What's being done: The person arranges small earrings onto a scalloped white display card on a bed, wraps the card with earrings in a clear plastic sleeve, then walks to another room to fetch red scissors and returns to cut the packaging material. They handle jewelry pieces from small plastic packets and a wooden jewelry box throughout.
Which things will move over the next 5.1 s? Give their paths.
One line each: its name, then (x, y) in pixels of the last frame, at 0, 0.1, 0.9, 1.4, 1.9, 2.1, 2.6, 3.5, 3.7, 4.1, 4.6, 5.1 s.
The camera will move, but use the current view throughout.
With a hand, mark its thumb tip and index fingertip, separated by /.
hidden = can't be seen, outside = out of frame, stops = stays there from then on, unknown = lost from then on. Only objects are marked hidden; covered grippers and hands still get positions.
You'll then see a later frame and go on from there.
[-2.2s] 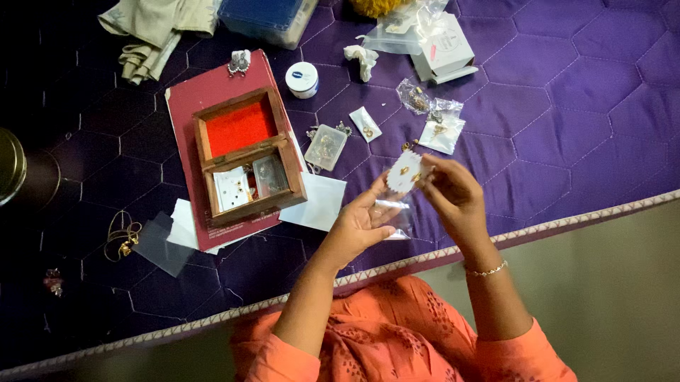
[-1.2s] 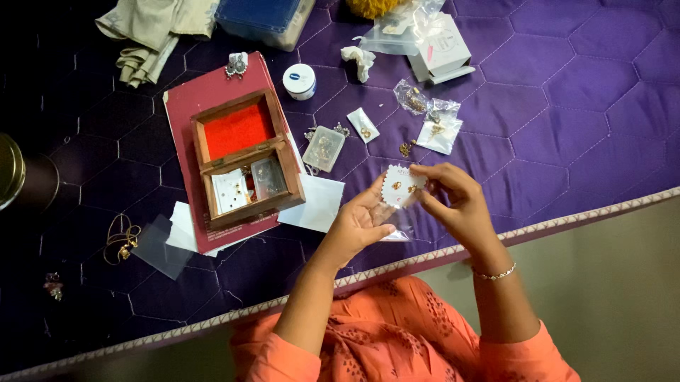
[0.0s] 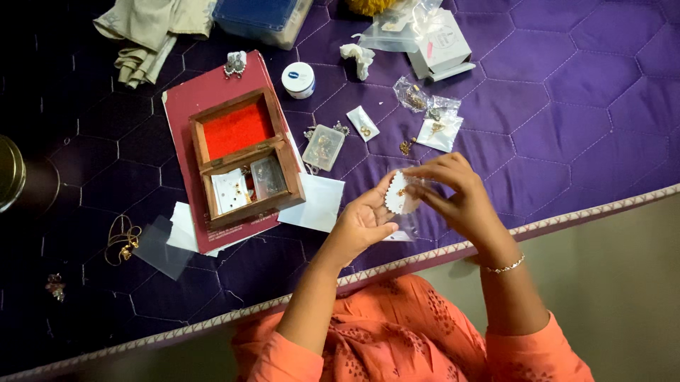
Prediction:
scalloped white earring card: (398, 193) (398, 194) (429, 163) (407, 172) (396, 167) (401, 162) (383, 168) (379, 152) (382, 158) (343, 154) (258, 214) (279, 207)
small clear plastic sleeve: (398, 223) (398, 223) (377, 194) (366, 166) (354, 154) stops
left hand: (395, 229)/(398, 173) (396, 229)/(397, 172) (374, 197)/(351, 157) (358, 175)/(355, 148) (338, 202)/(335, 179) (334, 200)/(335, 183) (326, 157)/(309, 128) (352, 172)/(323, 141) (328, 188)/(316, 167) (224, 243)/(194, 234) (242, 241)/(202, 226) (242, 253)/(219, 242)
right hand: (412, 192)/(408, 171) (416, 192)/(409, 170) (450, 160)/(451, 144) (422, 170)/(420, 156) (410, 167)/(408, 155) (414, 167)/(418, 154) (397, 168)/(400, 159) (386, 153)/(400, 140) (392, 158)/(409, 145) (348, 169)/(364, 143) (266, 225)/(264, 194) (291, 216)/(295, 184)

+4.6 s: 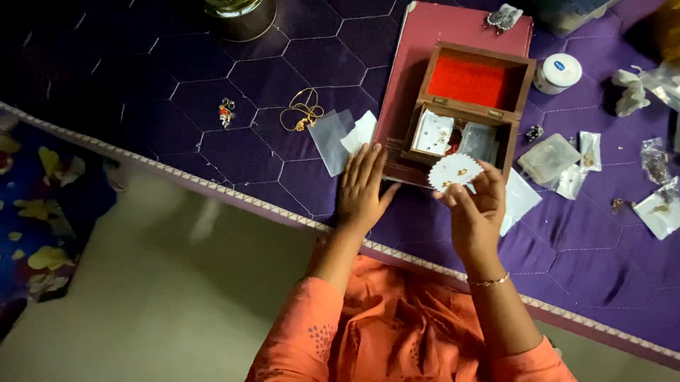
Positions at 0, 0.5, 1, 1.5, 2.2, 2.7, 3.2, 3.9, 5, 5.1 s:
scalloped white earring card: (455, 173) (473, 179) (525, 190) (516, 200) (504, 209) (473, 181) (540, 128) outside outside hidden
left hand: (399, 183)/(383, 147) (413, 196)/(408, 175) (523, 184)/(526, 174) (518, 192)/(518, 180) (503, 200)/(508, 187) (463, 190)/(466, 163) (526, 131)/(533, 113) outside/(677, 110) unknown
right hand: (456, 188)/(476, 161) (480, 195)/(505, 170) (605, 191)/(604, 180) (658, 120)/outside (646, 136)/outside (528, 207)/(558, 193) (518, 226)/(544, 205) outside unknown

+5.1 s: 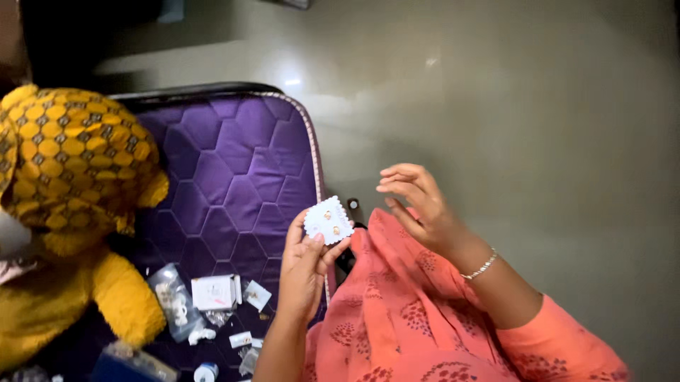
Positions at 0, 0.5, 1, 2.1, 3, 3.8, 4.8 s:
scalloped white earring card: (328, 221) (453, 169) (603, 87) (576, 15) (589, 27) (614, 46) outside
red-handled scissors: hidden hidden hidden outside (537, 76) (596, 83) (649, 122)
left hand: (320, 233)/(315, 207) (443, 175)/(441, 152) (600, 88)/(591, 69) (574, 19)/(555, 3) (587, 28)/(573, 18) (606, 40)/(601, 35) outside
right hand: (387, 200)/(380, 189) (517, 182)/(521, 163) outside (588, 51)/(584, 40) (539, 87)/(544, 86) (586, 107)/(570, 102) (643, 147)/(627, 142)

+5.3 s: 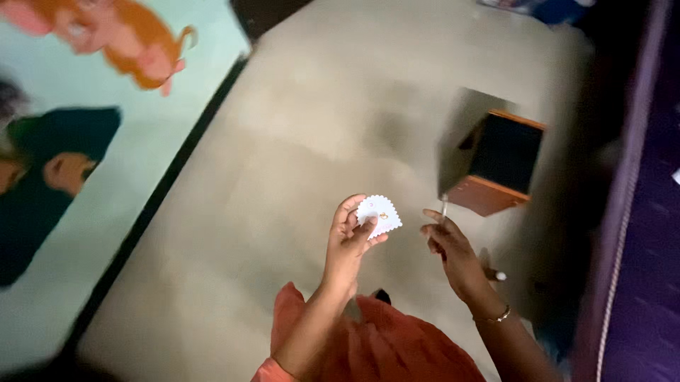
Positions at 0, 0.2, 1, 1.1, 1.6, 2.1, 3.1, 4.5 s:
scalloped white earring card: (378, 215) (439, 188) (627, 110) (644, 109) outside outside outside outside
red-handled scissors: (441, 225) (483, 216) (626, 198) (650, 201) outside outside (670, 216) (667, 236)
left hand: (373, 217)/(364, 197) (434, 184)/(428, 169) (627, 99)/(628, 99) (645, 99)/(645, 98) outside outside outside outside
right hand: (436, 229)/(424, 215) (488, 219)/(470, 201) (619, 189)/(630, 191) (649, 189)/(655, 192) outside outside (672, 201)/outside (672, 226)/outside

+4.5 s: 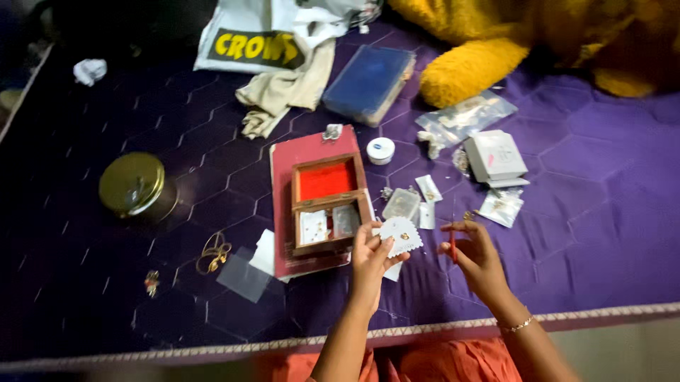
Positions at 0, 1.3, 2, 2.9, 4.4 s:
scalloped white earring card: (399, 237) (430, 232) (437, 226) (453, 236) (457, 239)
red-handled scissors: (452, 240) (452, 264) (462, 260) (475, 266) (486, 263)
left hand: (389, 240)/(382, 224) (430, 241)/(417, 217) (438, 234)/(424, 212) (451, 245)/(439, 221) (456, 247)/(445, 223)
right hand: (448, 248)/(454, 230) (461, 278)/(448, 263) (459, 273)/(457, 251) (470, 273)/(471, 257) (466, 266)/(483, 258)

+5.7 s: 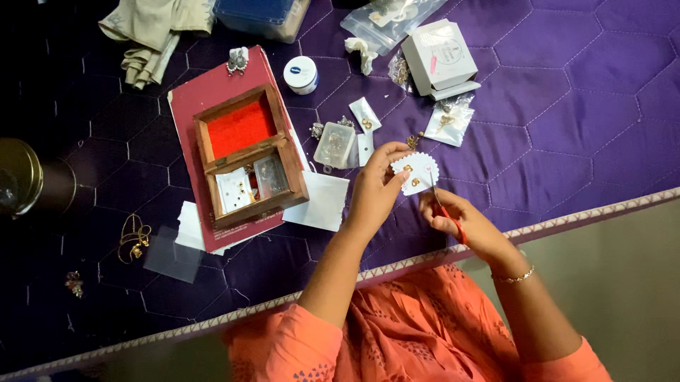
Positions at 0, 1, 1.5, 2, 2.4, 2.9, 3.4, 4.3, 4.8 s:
scalloped white earring card: (415, 173) (416, 179) (410, 167) (419, 168) (415, 167) (433, 168) (442, 229) (422, 181) (415, 181)
red-handled scissors: (441, 207) (439, 208) (438, 212) (437, 203) (435, 205) (444, 211) (492, 215) (433, 216) (428, 214)
left hand: (406, 174)/(404, 147) (411, 177)/(410, 152) (401, 172)/(392, 151) (412, 174)/(401, 153) (407, 174)/(395, 151) (417, 183)/(410, 151) (427, 215)/(431, 212) (412, 182)/(410, 158) (405, 181)/(404, 161)
right hand: (431, 224)/(425, 215) (425, 216)/(420, 217) (418, 228)/(418, 216) (425, 213)/(424, 214) (415, 213)/(425, 216) (413, 224)/(432, 209) (471, 184)/(478, 200) (431, 230)/(412, 219) (411, 223)/(419, 229)

